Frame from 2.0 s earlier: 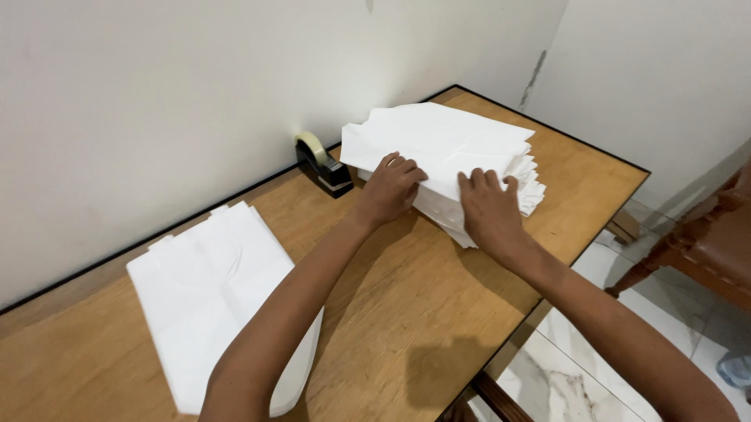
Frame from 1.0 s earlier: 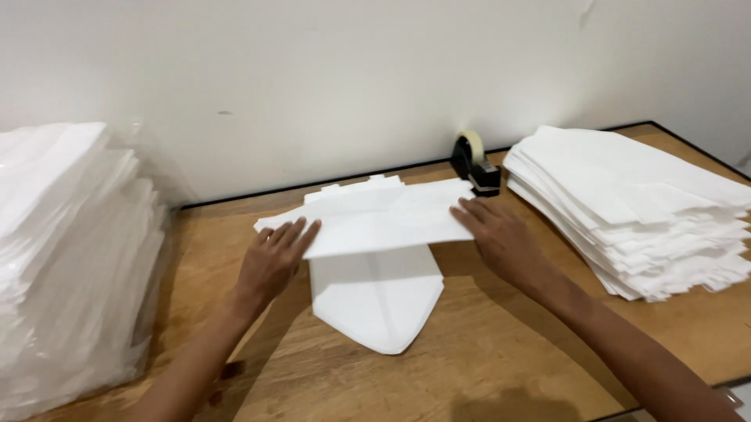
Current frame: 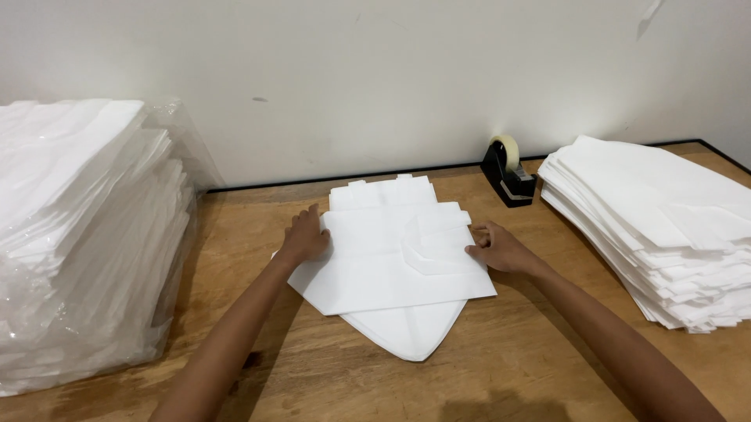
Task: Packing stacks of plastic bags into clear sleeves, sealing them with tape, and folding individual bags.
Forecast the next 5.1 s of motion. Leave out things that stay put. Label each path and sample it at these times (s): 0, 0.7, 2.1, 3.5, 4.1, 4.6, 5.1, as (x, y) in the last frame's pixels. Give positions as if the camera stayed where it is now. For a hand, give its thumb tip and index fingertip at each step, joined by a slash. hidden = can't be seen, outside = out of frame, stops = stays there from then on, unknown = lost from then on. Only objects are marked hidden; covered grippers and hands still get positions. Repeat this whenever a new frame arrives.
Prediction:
white bag with handles: (393, 258) (397, 256) (392, 259) (408, 257) stops
white bag with handles: (661, 192) (661, 192) (661, 192) (661, 192) (649, 194) (527, 196) (380, 229)
left hand: (326, 233)/(316, 207) (334, 293)/(328, 265) (331, 317)/(334, 260) (583, 226)/(630, 193) (612, 206)/(623, 206) (449, 182)/(461, 174) (317, 248)/(326, 235)
right hand: (465, 249)/(475, 228) (420, 166)/(409, 147) (446, 255)/(444, 238) (655, 252)/(684, 221) (687, 265)/(692, 253) (644, 223)/(637, 197) (480, 245)/(462, 227)

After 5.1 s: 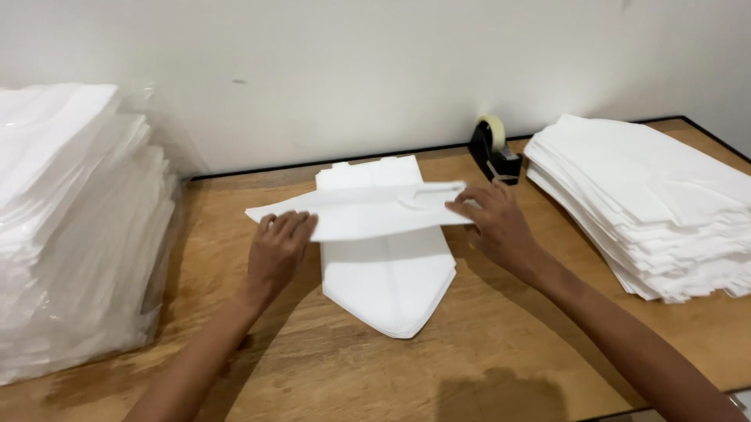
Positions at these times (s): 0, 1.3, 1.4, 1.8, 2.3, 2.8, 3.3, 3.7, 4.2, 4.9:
white bag with handles: (370, 212) (375, 232) (376, 232) (386, 224) (385, 245) (380, 241) (380, 241) (381, 242) (393, 230) (393, 230)
left hand: (307, 232)/(316, 219) (295, 216)/(287, 192) (292, 214)/(288, 194) (321, 256)/(323, 238) (347, 295)/(346, 289) (312, 292)/(316, 240) (331, 302)/(331, 263) (329, 301)/(333, 262) (386, 245)/(380, 211) (570, 211)/(609, 177)
right hand: (469, 225)/(451, 207) (450, 218)/(458, 198) (452, 208)/(457, 190) (431, 146)/(426, 128) (382, 156)/(367, 137) (428, 217)/(426, 195) (449, 278)/(430, 242) (449, 286)/(437, 244) (496, 254)/(494, 225) (632, 235)/(662, 201)

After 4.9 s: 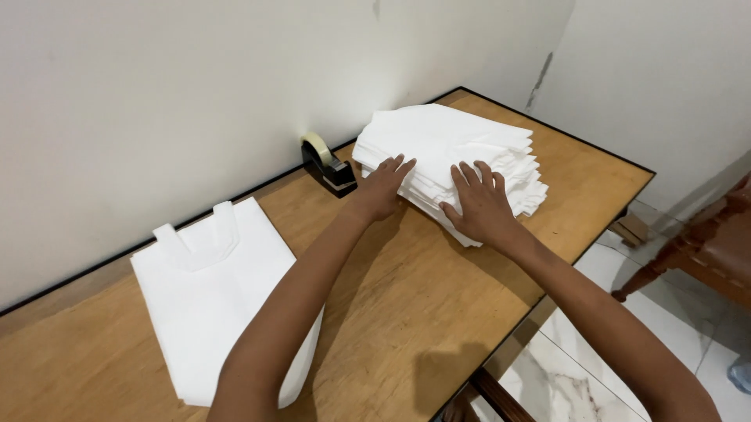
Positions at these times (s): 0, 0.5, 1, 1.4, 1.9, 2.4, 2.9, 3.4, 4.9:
white bag with handles: (440, 138) (430, 152) (415, 161) (287, 203) (213, 300) (232, 303) (240, 302) (237, 296) (225, 312)
left hand: (398, 201)/(413, 162) (406, 186)/(411, 185) (332, 211)/(344, 185) (191, 244)/(201, 225) (162, 391)/(165, 359) (104, 353)/(72, 328) (117, 340)/(106, 309) (173, 400)/(186, 376) (164, 356)/(143, 336)
right hand: (444, 205)/(453, 170) (451, 221)/(457, 188) (470, 175)/(448, 164) (376, 198)/(344, 179) (330, 283)/(299, 279) (314, 253)/(311, 239) (294, 233)/(291, 212) (211, 198)/(195, 194) (280, 275)/(286, 253)

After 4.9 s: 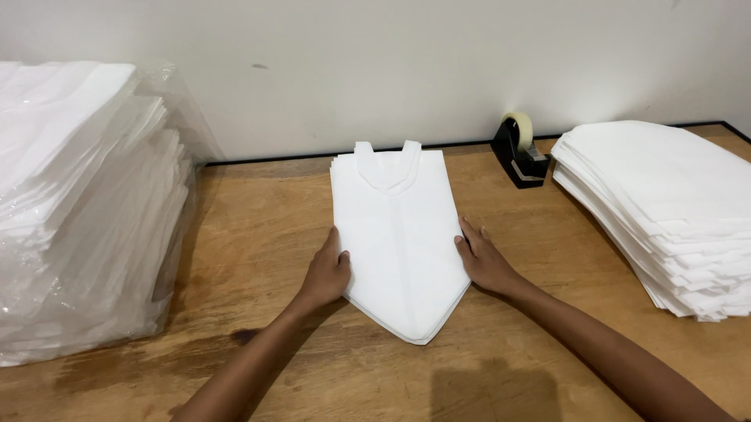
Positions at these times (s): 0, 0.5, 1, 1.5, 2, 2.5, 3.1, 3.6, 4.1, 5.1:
white bag with handles: (399, 240) (404, 224) (404, 224) (404, 224) (404, 224) (404, 224) (404, 224) (404, 224) (404, 224) hidden
white bag with handles: (664, 173) (664, 173) (664, 173) (664, 173) (672, 189) (682, 190) (482, 182) (403, 244) (404, 245) (395, 238)
left hand: (347, 250)/(333, 226) (354, 236)/(337, 211) (494, 186)/(505, 181) (597, 202)/(652, 174) (623, 218)/(639, 218) (615, 185)/(636, 175) (386, 134)/(379, 123) (327, 203)/(329, 192) (331, 233)/(320, 217) (364, 302)/(362, 298)
right hand: (458, 234)/(463, 217) (474, 220)/(473, 210) (630, 228)/(626, 219) (691, 242)/(708, 205) (680, 273)/(692, 241) outside (617, 127)/(638, 107) (482, 196)/(507, 182) (498, 294)/(481, 256) (455, 157)/(424, 140)

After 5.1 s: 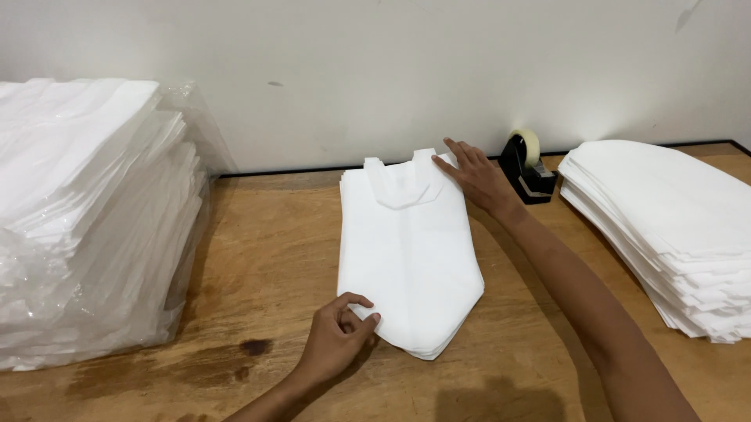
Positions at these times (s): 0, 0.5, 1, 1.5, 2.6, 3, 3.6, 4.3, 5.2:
white bag with handles: (408, 252) (413, 252) (416, 254) (420, 231) stops
white bag with handles: (671, 197) (671, 197) (671, 197) (671, 197) (671, 197) (682, 208) (643, 208) (421, 227) (407, 255)
left hand: (379, 316)/(377, 312) (353, 299)/(348, 273) (359, 305)/(358, 280) (350, 287)/(356, 273) (614, 226)/(659, 206) (618, 219)/(634, 222) (560, 197)/(569, 185) (340, 179)/(334, 167) (355, 200)/(359, 188)
right hand: (467, 173)/(436, 156) (479, 239)/(483, 231) (480, 258)/(476, 249) (492, 259)/(491, 245) (670, 269)/(699, 241) (693, 296)/(692, 262) outside (512, 146)/(530, 138) (510, 285)/(518, 294)

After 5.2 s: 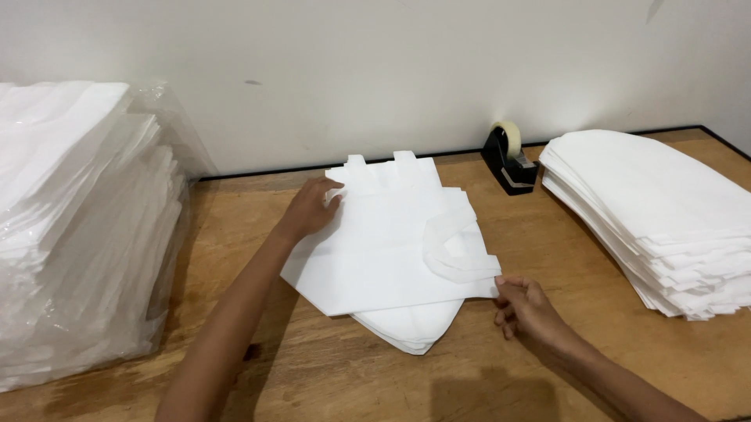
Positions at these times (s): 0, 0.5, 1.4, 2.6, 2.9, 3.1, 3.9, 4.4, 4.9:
white bag with handles: (393, 252) (398, 255) (399, 246) (414, 235) stops
white bag with handles: (651, 184) (651, 184) (651, 184) (651, 184) (651, 184) (651, 184) (670, 194) (687, 202) (513, 192)
left hand: (338, 199)/(342, 187) (362, 204)/(367, 202) (334, 255)/(334, 246) (374, 257)/(370, 222) (478, 208)/(486, 198) (540, 208)/(558, 189) (600, 227)/(611, 224) (578, 199)/(600, 181) (392, 140)/(381, 130)
right hand: (494, 277)/(503, 285) (490, 284)/(488, 306) (433, 164)/(437, 163) (484, 281)/(478, 256) (557, 252)/(552, 245) (615, 244)/(620, 228) (662, 278)/(657, 254) outside (687, 121)/(701, 103)

